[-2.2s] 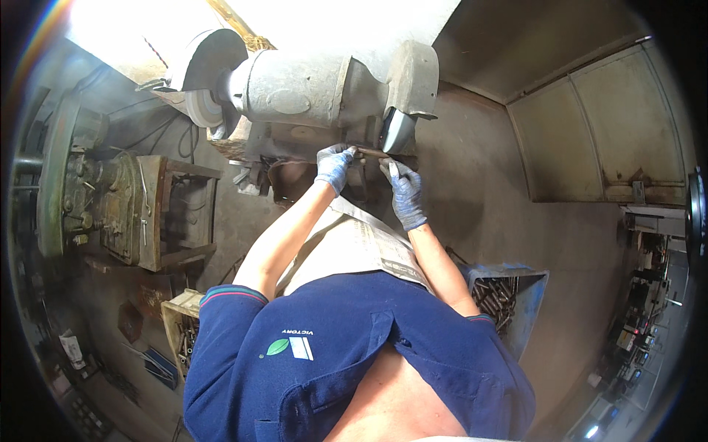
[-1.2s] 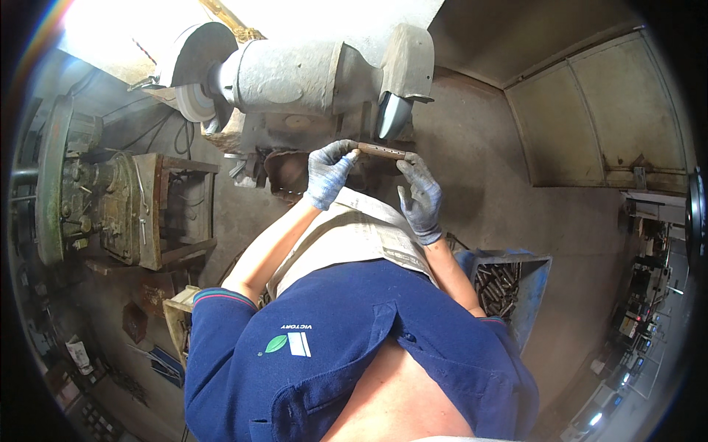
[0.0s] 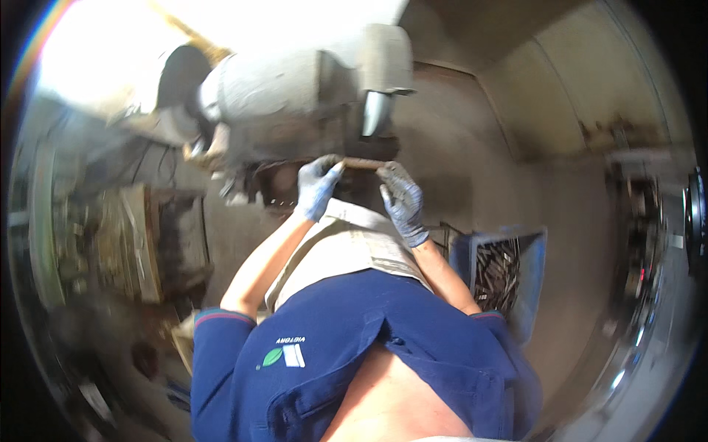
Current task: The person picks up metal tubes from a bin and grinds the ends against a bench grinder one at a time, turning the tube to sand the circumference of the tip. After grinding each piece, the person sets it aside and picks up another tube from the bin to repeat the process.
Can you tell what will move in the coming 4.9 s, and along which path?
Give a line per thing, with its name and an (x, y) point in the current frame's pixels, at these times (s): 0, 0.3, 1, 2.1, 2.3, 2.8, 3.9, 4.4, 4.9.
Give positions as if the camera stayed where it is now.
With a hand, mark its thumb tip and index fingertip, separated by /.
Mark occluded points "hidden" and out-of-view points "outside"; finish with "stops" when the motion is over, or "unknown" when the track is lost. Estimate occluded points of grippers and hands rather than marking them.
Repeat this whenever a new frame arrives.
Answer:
yellow plastic bin of metal tubes: (185, 337) (185, 337) (185, 337) (223, 324) (228, 321) (234, 316) (231, 322) (238, 317) (238, 319)
short metal tube: (363, 164) (418, 205) hidden hidden hidden hidden hidden hidden hidden
left hand: (341, 165)/(343, 163) (347, 206)/(349, 210) (322, 198)/(324, 198) (263, 388)/(267, 385) (264, 391)/(268, 388) (260, 396)/(267, 393) (263, 394)/(267, 390) (258, 395)/(263, 387) (262, 389)/(263, 380)
right hand: (379, 187)/(380, 171) (427, 227)/(430, 218) (364, 165)/(356, 162) (247, 234)/(252, 238) (244, 248)/(251, 253) (241, 255)/(248, 267) (241, 251)/(251, 262) (243, 251)/(255, 260) (241, 241)/(254, 250)

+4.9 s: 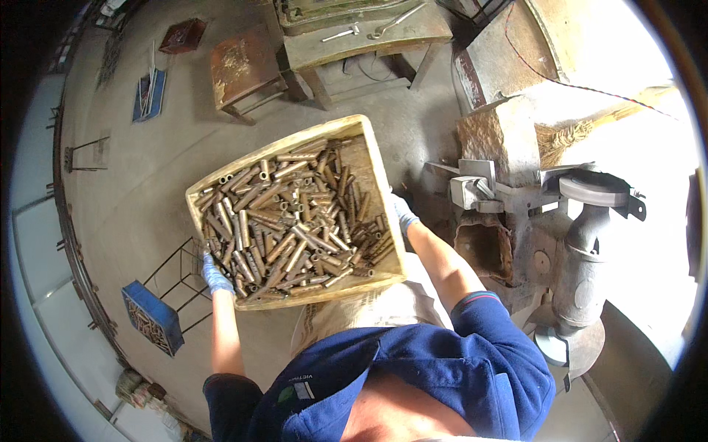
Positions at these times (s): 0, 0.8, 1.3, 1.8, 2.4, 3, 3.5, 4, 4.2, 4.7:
yellow plastic bin of metal tubes: (297, 214) (301, 218) (308, 217) (309, 206) stops
short metal tube: hidden hidden hidden hidden hidden (276, 176) (446, 350) (473, 381) (480, 383) (496, 372)
left hand: (206, 252)/(216, 245) (204, 239)/(217, 235) (211, 232)/(223, 236) (196, 223)/(198, 217) (265, 192)/(267, 179) (272, 187)/(265, 177) (441, 336)/(441, 329) (477, 363)/(470, 365) (487, 369)/(481, 370) (494, 362)/(497, 356)
right hand: (385, 187)/(374, 201) (383, 168)/(373, 181) (401, 174)/(390, 184) (439, 233)/(436, 222) (406, 326)/(406, 317) (416, 343)/(420, 338) (426, 374)/(448, 371) (458, 394)/(471, 394) (472, 396)/(478, 394) (488, 387)/(489, 382)

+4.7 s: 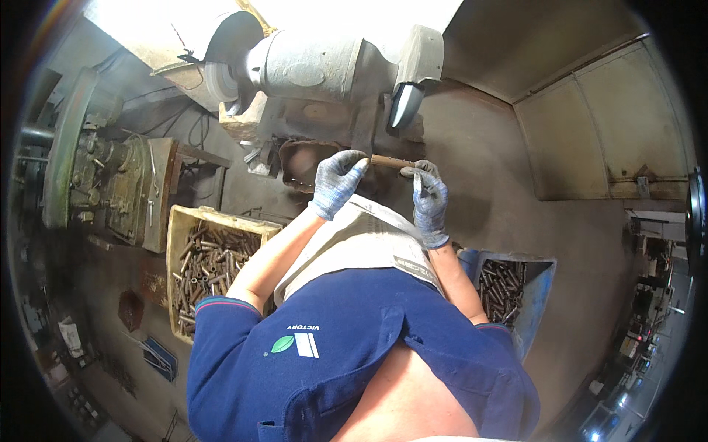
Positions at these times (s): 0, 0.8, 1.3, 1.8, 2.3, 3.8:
short metal tube: (389, 162) (397, 145) (403, 141) (404, 140) (380, 132) (397, 148)
left hand: (367, 164)/(367, 158) (378, 141)/(379, 139) (388, 140)/(389, 138) (390, 135)/(392, 134) (366, 130)/(369, 130) (370, 146)/(374, 143)
right hand: (411, 176)/(405, 173) (409, 168)/(411, 158) (417, 161)/(418, 152) (420, 156)/(418, 150) (399, 146)/(396, 143) (411, 182)/(415, 162)

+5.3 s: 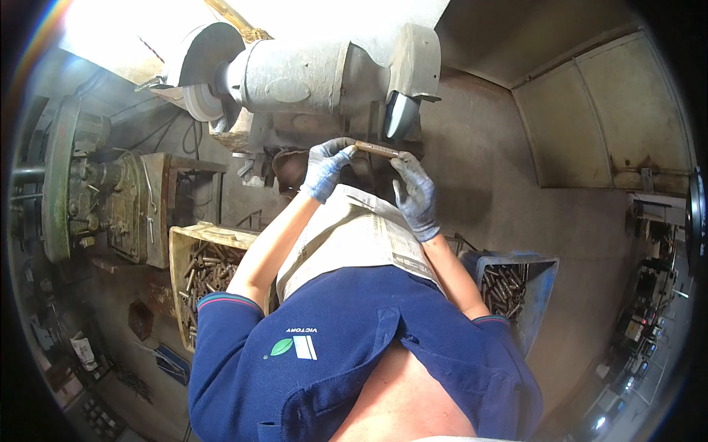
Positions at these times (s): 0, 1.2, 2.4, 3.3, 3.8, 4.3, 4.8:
short metal tube: (377, 149) (400, 144) (393, 157) (395, 151) (393, 145) (395, 145) (378, 140)
left hand: (353, 149)/(356, 145) (382, 140)/(385, 140) (363, 156)/(368, 149) (375, 149)/(377, 148) (379, 141)/(381, 141) (379, 139)/(381, 141) (364, 135)/(366, 137)
right hand: (395, 177)/(393, 161) (423, 152)/(415, 152) (409, 197)/(413, 171) (415, 176)/(412, 162) (412, 163)/(410, 154) (411, 160)/(410, 155) (397, 156)/(394, 149)

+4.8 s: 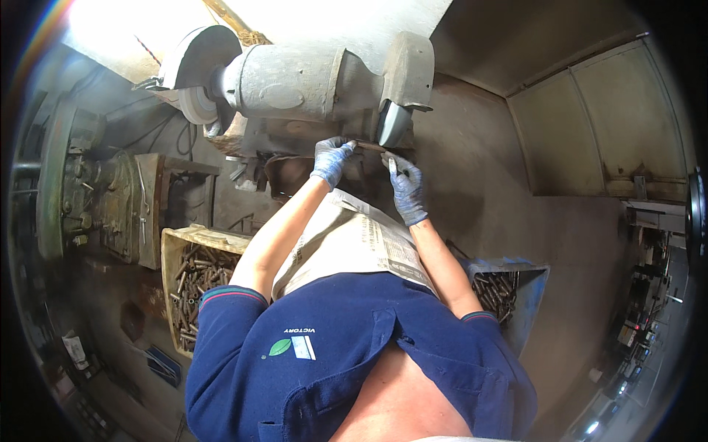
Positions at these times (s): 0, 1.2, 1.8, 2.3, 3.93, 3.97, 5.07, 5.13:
short metal tube: (370, 147) (510, 298) hidden hidden hidden hidden hidden hidden
short metal tube: hidden hidden hidden hidden (213, 293) (217, 288) (374, 187) (376, 186)
left hand: (356, 142)/(358, 144) (393, 208)/(395, 206) (253, 216)/(255, 212) (213, 271)/(213, 264) (204, 289)/(201, 294) (204, 285)/(202, 288) (357, 176)/(361, 178) (358, 174)/(364, 172)
right hand: (388, 163)/(386, 156) (492, 313)/(510, 309) (421, 231)/(419, 225) (403, 216)/(401, 212) (409, 222)/(405, 218) (406, 223)/(401, 218) (386, 212)/(383, 200) (391, 209)/(388, 198)

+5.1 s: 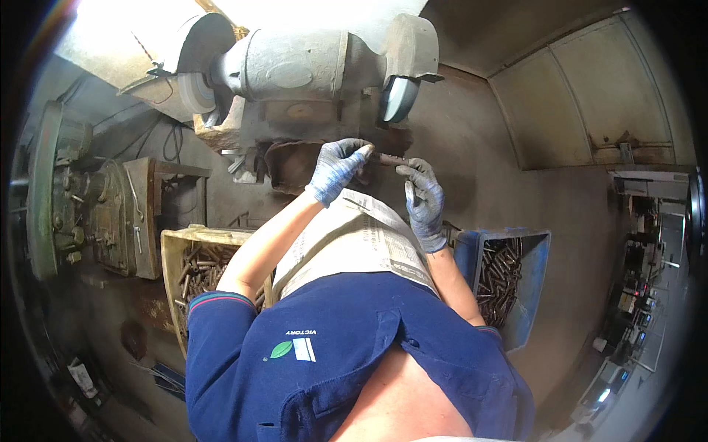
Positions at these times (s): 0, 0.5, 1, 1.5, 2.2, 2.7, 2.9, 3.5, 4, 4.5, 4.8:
short metal tube: (387, 159) (398, 140) (398, 133) (380, 128) (398, 131) (368, 127) (367, 127) (394, 139) (400, 139) (400, 143) (395, 143)
left hand: (369, 148)/(373, 147) (376, 138)/(377, 135) (383, 130)/(385, 130) (366, 126)/(369, 126) (379, 126)/(381, 126) (350, 124)/(353, 123) (348, 126)/(351, 125) (366, 141)/(369, 136) (373, 138)/(376, 135) (382, 137)/(380, 142) (387, 139)/(380, 139)
right hand: (404, 180)/(401, 169) (412, 162)/(411, 151) (414, 154)/(414, 143) (402, 145)/(398, 136) (413, 143)/(409, 143) (388, 137)/(382, 131) (387, 143)/(384, 135) (408, 178)/(412, 151) (411, 185)/(418, 153) (411, 181)/(417, 155) (407, 180)/(414, 155)

